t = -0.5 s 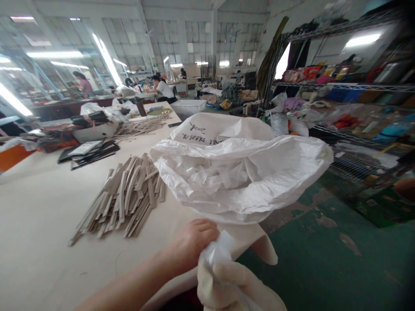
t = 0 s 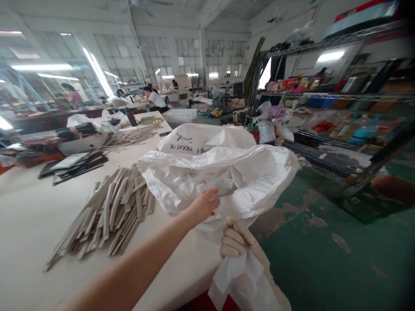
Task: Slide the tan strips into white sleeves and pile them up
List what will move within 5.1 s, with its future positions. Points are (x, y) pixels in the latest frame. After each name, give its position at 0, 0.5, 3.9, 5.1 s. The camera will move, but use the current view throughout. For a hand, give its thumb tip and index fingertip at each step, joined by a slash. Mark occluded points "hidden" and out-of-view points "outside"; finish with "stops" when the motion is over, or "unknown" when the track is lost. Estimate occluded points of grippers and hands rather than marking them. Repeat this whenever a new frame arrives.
bunch of white sleeves: (237, 276) (223, 275) (237, 280) (224, 272)
left hand: (216, 201)/(218, 192) (209, 254)/(214, 262) (191, 214)/(198, 203) (195, 195)/(194, 190)

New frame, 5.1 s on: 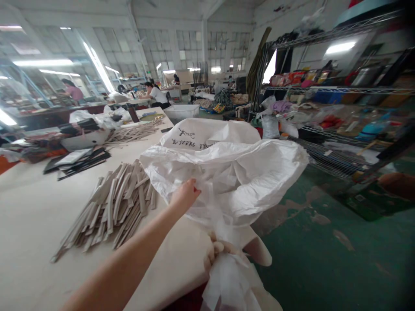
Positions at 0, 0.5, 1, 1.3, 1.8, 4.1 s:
bunch of white sleeves: (228, 268) (223, 264) (215, 274) (229, 273) (226, 259) (190, 253)
left hand: (199, 191)/(198, 186) (186, 203)/(186, 204) (191, 230)/(196, 227) (177, 212)/(180, 213) (173, 215)/(180, 210) (178, 218)/(176, 220)
right hand: (219, 245)/(217, 243) (213, 237)/(212, 239) (197, 252)/(187, 258) (219, 261)/(210, 262) (233, 289)/(204, 271) unknown

